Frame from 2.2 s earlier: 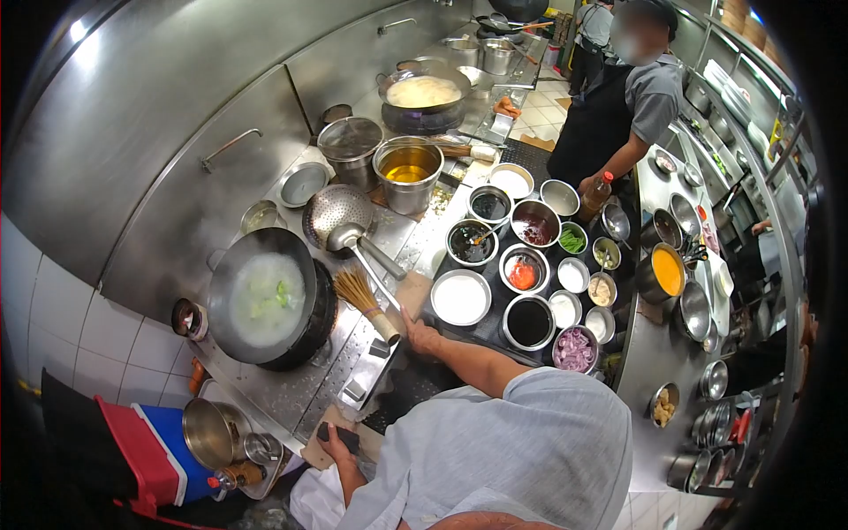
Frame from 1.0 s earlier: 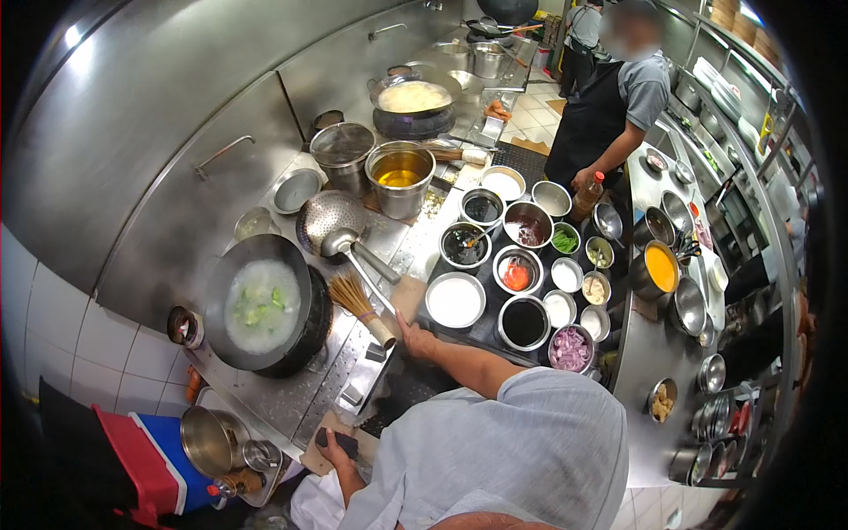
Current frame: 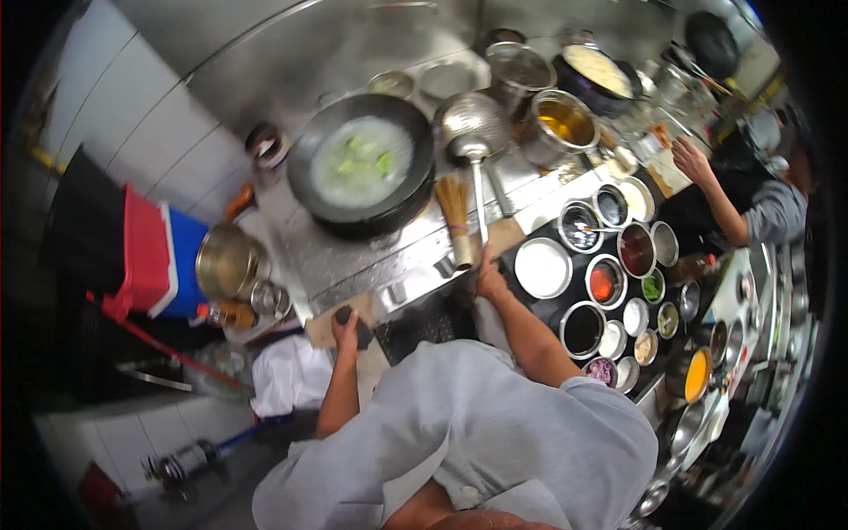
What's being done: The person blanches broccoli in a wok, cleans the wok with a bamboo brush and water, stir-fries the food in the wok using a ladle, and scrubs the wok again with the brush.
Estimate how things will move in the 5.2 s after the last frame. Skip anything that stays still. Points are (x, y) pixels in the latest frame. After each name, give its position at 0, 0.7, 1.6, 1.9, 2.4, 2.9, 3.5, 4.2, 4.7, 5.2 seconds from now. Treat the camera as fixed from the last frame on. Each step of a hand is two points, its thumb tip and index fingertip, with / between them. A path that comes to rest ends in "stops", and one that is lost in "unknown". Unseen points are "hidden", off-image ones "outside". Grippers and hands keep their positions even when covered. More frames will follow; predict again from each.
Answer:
long steel ladle: (478, 192) (479, 195) (479, 196) (479, 191) (413, 149) (370, 160) (331, 144) (393, 151) (392, 183) (403, 202)
broccoli florets: (363, 159) (363, 159) (363, 159) (363, 159) (363, 159) (358, 170) (335, 175) (335, 175) (345, 178) (337, 167)
right hand: (479, 273)/(494, 240) (479, 271)/(493, 238) (480, 273)/(492, 239) (481, 266)/(494, 238) (438, 205)/(439, 177) (395, 184)/(392, 175) (360, 134)/(369, 136) (411, 200)/(411, 171) (422, 225)/(417, 201) (447, 265)/(443, 232)

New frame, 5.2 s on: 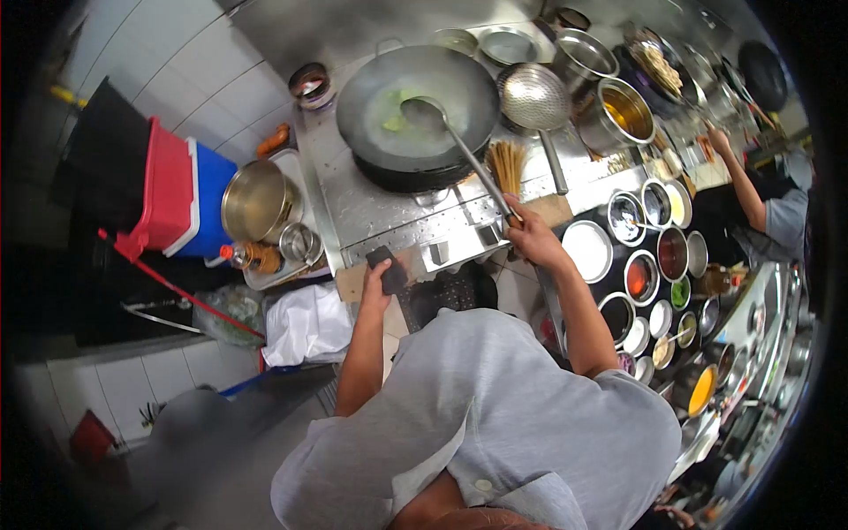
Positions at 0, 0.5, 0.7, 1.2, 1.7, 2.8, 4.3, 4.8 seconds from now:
long steel ladle: (470, 159) (492, 166) (492, 161) (478, 119) (458, 136) (461, 169) (432, 131) (447, 151)
small dark cloth: (387, 268) (405, 237) (394, 256) (383, 270) stops
broccoli florets: (401, 111) (412, 115) (412, 115) (412, 115) (401, 117) (410, 119) (407, 124) (428, 108)
left hand: (389, 256)/(392, 252) (410, 220)/(412, 220) (397, 238)/(395, 235) (389, 257)/(381, 255) stops
right hand: (509, 231)/(506, 197) (509, 253)/(516, 216) (506, 250)/(516, 212) (503, 178)/(501, 150) (498, 181)/(487, 159) (544, 247)/(525, 205) (484, 188)/(471, 154) (508, 221)/(496, 186)

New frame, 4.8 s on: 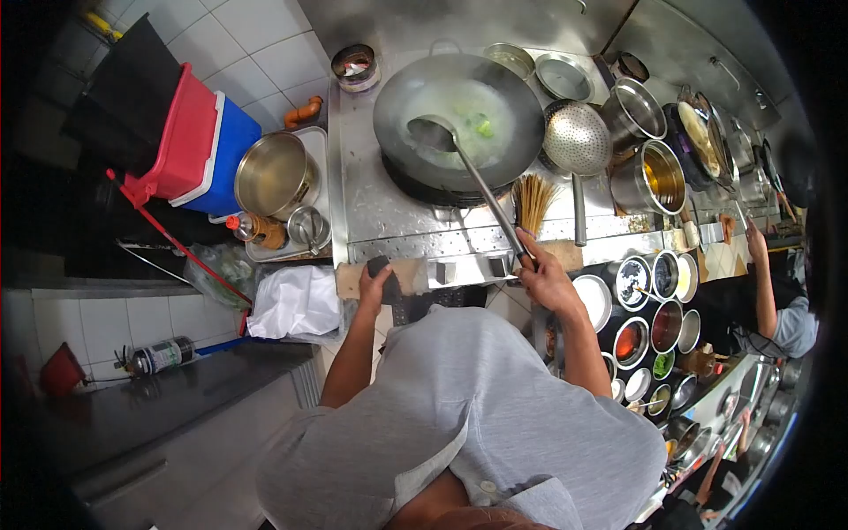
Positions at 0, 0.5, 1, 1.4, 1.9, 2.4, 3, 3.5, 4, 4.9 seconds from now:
long steel ladle: (481, 183) (527, 155) (559, 166) (574, 212) (562, 210) (562, 213) (564, 210) (562, 211) (572, 207) (571, 179)
black wok: (458, 123) (458, 123) (458, 123) (458, 123) (458, 123) (459, 121) (461, 118) (460, 119) (461, 128) (479, 142)
small dark cloth: (384, 277) (385, 277) (385, 278) (386, 274) (425, 231) (438, 202) (454, 199) (454, 198) (455, 200) (469, 227)
broccoli florets: (470, 125) (453, 129) (453, 129) (453, 129) (453, 129) (453, 129) (453, 129) (453, 129) (450, 125) (467, 141)
left hand: (389, 263)/(384, 259) (389, 263)/(384, 259) (392, 262)/(386, 258) (392, 257)/(393, 250) (431, 207)/(430, 204) (416, 178)/(449, 186) (454, 173)/(469, 189) (458, 180)/(464, 189) (457, 175)/(463, 186) (475, 205)/(470, 209)
right hand: (524, 270)/(521, 231) (539, 242)/(547, 205) (550, 263)/(567, 229) (551, 275)/(574, 252) (538, 286)/(559, 261) (537, 288)/(558, 262) (539, 287)/(559, 262) (538, 285)/(556, 262) (544, 279)/(566, 258) (569, 278)/(584, 241)

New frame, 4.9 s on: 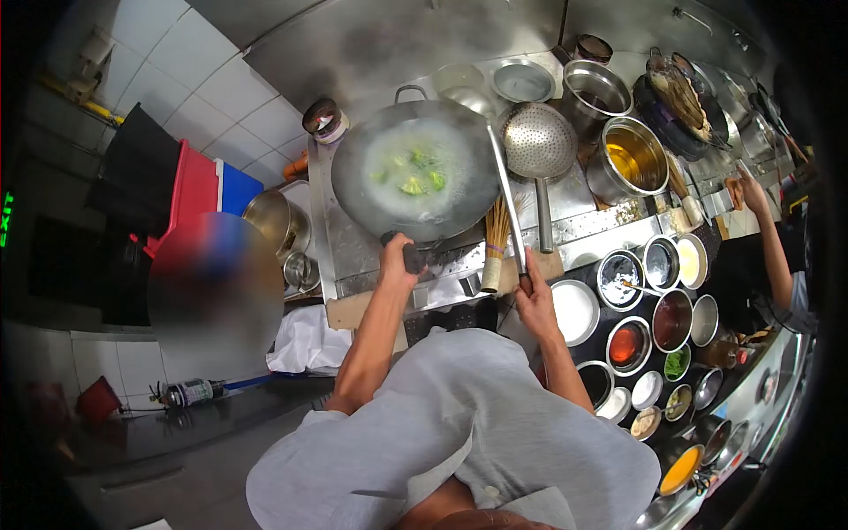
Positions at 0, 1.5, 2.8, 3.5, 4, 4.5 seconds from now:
long steel ladle: (504, 185) (474, 136) (531, 102) (494, 191) (526, 190) hidden
black wok: (417, 171) (443, 128) (402, 156) stops
bamboo wok brush: (494, 245) (494, 245) (494, 245) (494, 245) (494, 245) (487, 194)
small dark cloth: (408, 253) (393, 159) (409, 233) stops
broccoli florets: (415, 171) (527, 152) stops
left hand: (409, 232)/(408, 236) (412, 161)/(387, 153) (402, 212)/(404, 215) stops
right hand: (520, 288)/(530, 247) (505, 228)/(509, 186) (559, 121)/(570, 130) (480, 289)/(496, 248) (493, 258)/(512, 229) (470, 249)/(491, 208)

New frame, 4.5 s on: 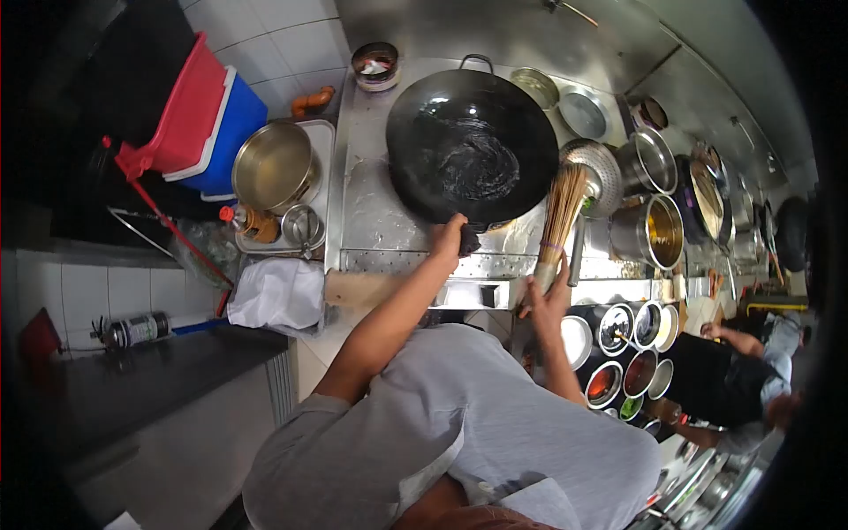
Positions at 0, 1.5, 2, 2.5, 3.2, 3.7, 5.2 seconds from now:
bamboo wok brush: (558, 228) (460, 129) (471, 110) (487, 106) (477, 138) (472, 183) (486, 197)
small dark cloth: (466, 238) (463, 238) (463, 239) (460, 238) (453, 235) (449, 228) (458, 231)
right hand: (533, 278)/(565, 247) (466, 136)/(475, 142) (476, 125)/(484, 130) (501, 115)/(508, 111) (478, 154)/(479, 143) (482, 216)/(473, 196) (508, 216)/(499, 206)

